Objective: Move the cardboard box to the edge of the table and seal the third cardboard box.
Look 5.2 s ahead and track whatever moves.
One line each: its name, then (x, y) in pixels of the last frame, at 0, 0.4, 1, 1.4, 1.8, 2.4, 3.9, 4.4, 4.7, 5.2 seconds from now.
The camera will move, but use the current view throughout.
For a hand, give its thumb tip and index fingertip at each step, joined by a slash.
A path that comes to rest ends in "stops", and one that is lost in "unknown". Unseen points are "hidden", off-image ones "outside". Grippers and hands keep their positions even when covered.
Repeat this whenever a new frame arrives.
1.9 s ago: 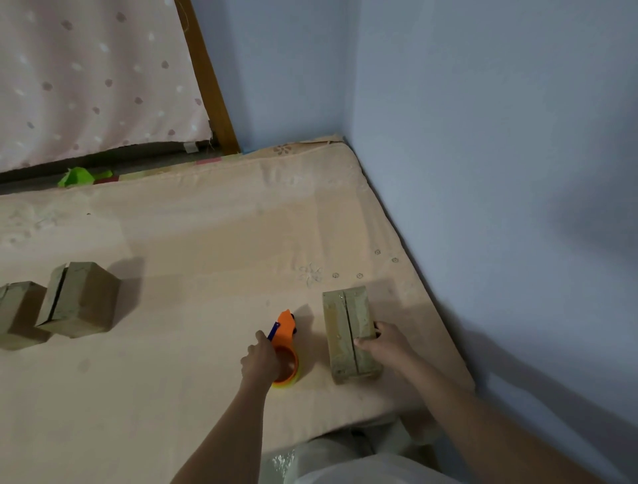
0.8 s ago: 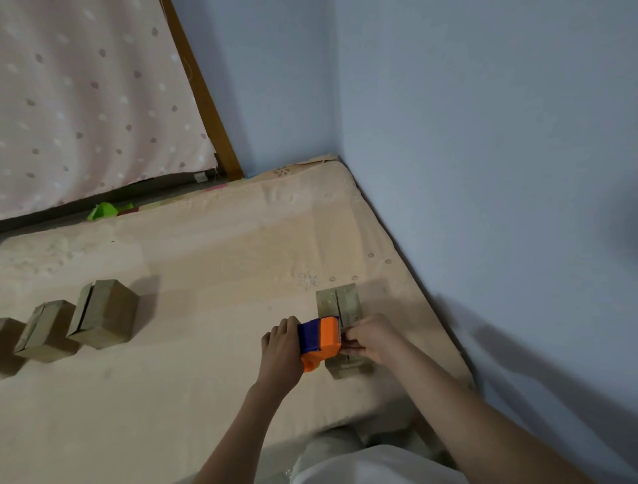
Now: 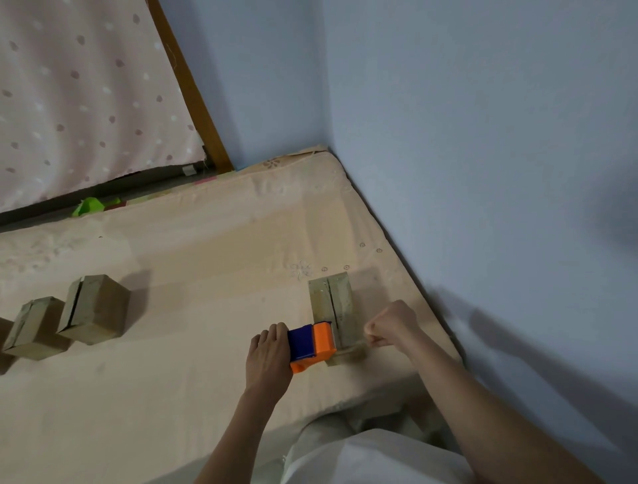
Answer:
orange and blue tape dispenser: (310, 344) (293, 349) (292, 354) (298, 352) (301, 351) (301, 351) (285, 348) (274, 348) (280, 345) (272, 343)
left hand: (298, 355)/(284, 337) (281, 371)/(269, 351) (284, 366)/(270, 346) (279, 361)/(272, 340) (281, 360)/(275, 339) (278, 363)/(275, 338) (266, 361)/(269, 329) (255, 351)/(254, 346) (264, 360)/(265, 359) (317, 342)/(313, 341)
right hand: (370, 338)/(369, 333) (372, 326)/(375, 328) (370, 334)/(373, 333) (366, 336)/(368, 335) (381, 333)/(386, 334) (330, 337)/(356, 327) stops

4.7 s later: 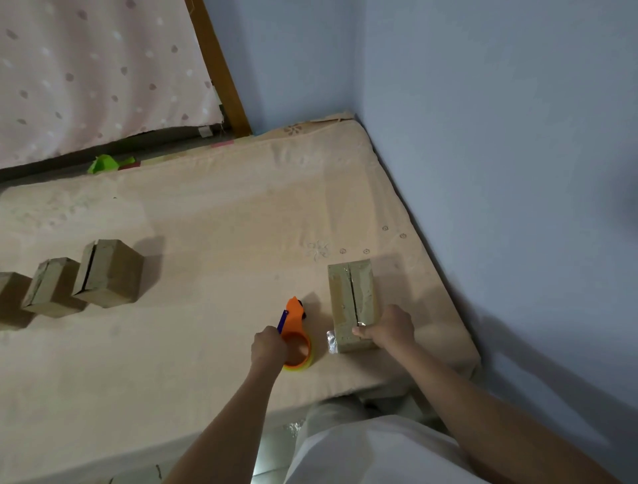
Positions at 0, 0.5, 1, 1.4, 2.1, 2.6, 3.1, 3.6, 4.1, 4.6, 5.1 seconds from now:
long taped cardboard box: (353, 305) (354, 306) (353, 305) (353, 304) (356, 304) (363, 311) (358, 335) (359, 335) (355, 329) stops
left hand: (276, 343)/(277, 342) (332, 332)/(327, 329) (335, 330)/(335, 330) (331, 336)/(335, 324) (335, 340)/(334, 321) (322, 284)/(331, 281) (325, 303)/(337, 306) (331, 306)/(334, 303) (326, 301)/(330, 298) (326, 294)/(329, 298) (324, 299)/(328, 304)
right hand: (352, 327)/(380, 321) (351, 329)/(379, 321) (351, 329)/(379, 322) (351, 327)/(379, 319) (351, 326)/(374, 320) (389, 281)/(375, 281) (388, 311)/(380, 309) (382, 301)/(374, 296) (370, 294)/(367, 289) (369, 285)/(368, 284) (369, 286)/(368, 286)

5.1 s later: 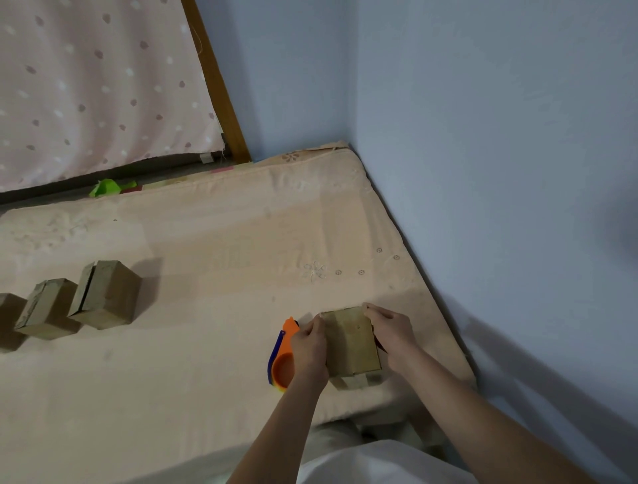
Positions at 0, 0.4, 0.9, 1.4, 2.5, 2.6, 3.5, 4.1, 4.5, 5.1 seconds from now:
long taped cardboard box: (351, 346) (352, 346) (354, 346) (350, 345) (352, 346) (354, 349) (360, 345) (352, 314) (351, 319) (350, 323)
left hand: (321, 318)/(324, 324) (323, 319)/(325, 327) (331, 309)/(329, 318) (321, 313)/(323, 319) (324, 312)/(324, 319) (329, 307)/(325, 317) (343, 310)/(331, 312) (323, 300)/(327, 292) (335, 320)/(332, 313) (343, 332)/(342, 335)
right hand: (365, 305)/(363, 305) (365, 306)/(363, 307) (357, 297)/(362, 309) (367, 313)/(357, 308) (363, 301)/(360, 314) (350, 303)/(360, 312) (356, 306)/(365, 305) (373, 290)/(362, 287) (363, 315)/(372, 308) (362, 329)/(361, 326)

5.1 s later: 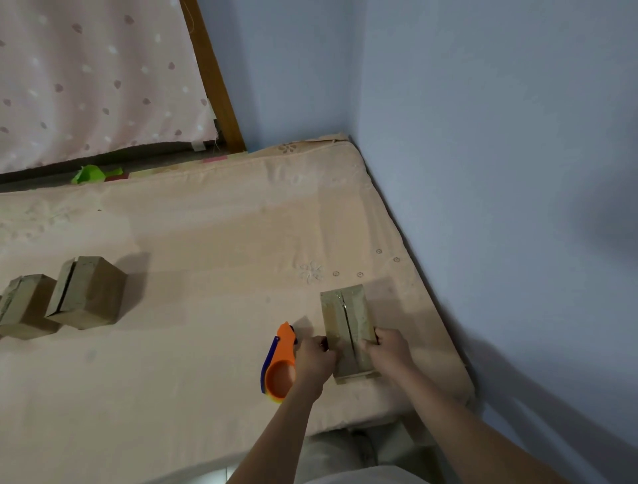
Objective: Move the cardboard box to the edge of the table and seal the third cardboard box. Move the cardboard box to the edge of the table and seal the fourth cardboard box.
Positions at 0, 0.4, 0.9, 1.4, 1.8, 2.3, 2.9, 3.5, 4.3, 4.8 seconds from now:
long taped cardboard box: (349, 332) (351, 334) (353, 336) (353, 336) (342, 321) (277, 334) (64, 396) outside outside outside
left hand: (341, 342)/(340, 346) (334, 296)/(329, 310) (332, 294)/(327, 309) (344, 333)/(328, 331) (333, 315)/(317, 316) (266, 329)/(250, 332) (33, 399)/(32, 396) outside outside outside
right hand: (361, 339)/(360, 335) (350, 295)/(361, 310) (348, 293)/(354, 304) (355, 328)/(360, 335) (345, 313)/(356, 321) (274, 323)/(292, 325) (45, 396)/(81, 392) outside outside outside

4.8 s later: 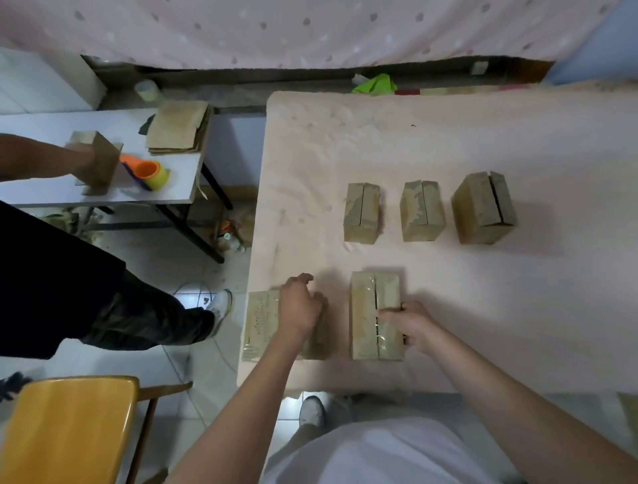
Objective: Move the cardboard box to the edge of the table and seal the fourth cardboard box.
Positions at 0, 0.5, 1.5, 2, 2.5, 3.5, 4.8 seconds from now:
long taped cardboard box: (377, 315) (355, 323) (349, 321) (344, 306) stops
tall cardboard box with dark seam: (483, 208) (483, 208) (483, 208) (483, 208) (483, 208) (484, 206) outside
small cardboard box with torn top: (422, 211) (422, 211) (422, 211) (422, 211) (422, 211) (422, 205) (574, 231)
sealed cardboard box: (262, 324) (270, 323) (266, 320) (259, 312) (259, 312) (259, 312) hidden
left hand: (314, 294)/(310, 278) (275, 321)/(251, 310) (270, 319)/(247, 307) (332, 292)/(324, 266) (440, 266)/(421, 243) (447, 211)/(427, 190) (609, 254)/(593, 219)
right hand: (373, 313)/(379, 315) (348, 324)/(353, 322) (341, 320)/(354, 318) (346, 295)/(366, 275) (469, 270)/(479, 259) (479, 197)/(489, 179) outside

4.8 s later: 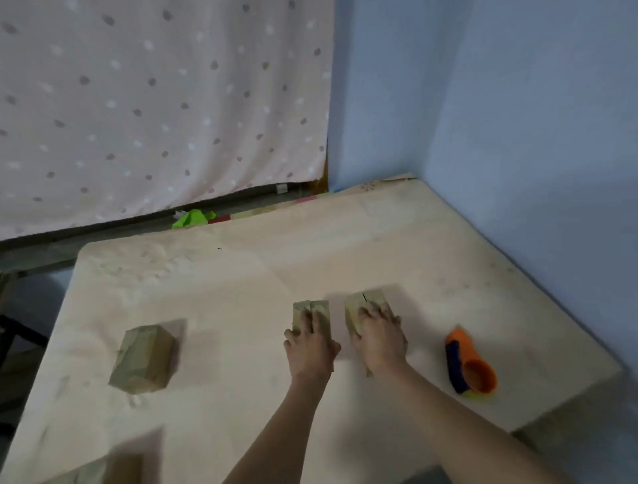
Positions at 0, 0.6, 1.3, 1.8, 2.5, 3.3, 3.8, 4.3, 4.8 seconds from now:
orange and blue tape dispenser: (469, 364) (469, 364) (469, 364) (469, 364) (469, 364) (470, 362) (457, 366) (453, 366) (470, 312)
tall cardboard box with dark seam: (370, 324) (542, 323) (538, 298) (534, 298) (540, 343) (543, 342) (535, 342) (531, 343) (537, 344)
small cardboard box with torn top: (312, 327) (442, 305) (456, 272) (457, 277) (462, 285) stops
left hand: (329, 345)/(313, 316) (466, 324)/(447, 292) (474, 285)/(459, 260) (474, 288)/(456, 268) (511, 343)/(510, 347) (486, 348)/(476, 342) (467, 370)/(446, 361) (453, 363)/(444, 360) (478, 324)/(475, 307)
right hand: (356, 330)/(361, 310) (534, 323)/(535, 302) (532, 296)/(527, 281) (546, 313)/(533, 305) (567, 358)/(537, 343) (561, 342)/(523, 321) (539, 349)/(517, 322) (541, 365)/(519, 333) (551, 347)/(520, 325)

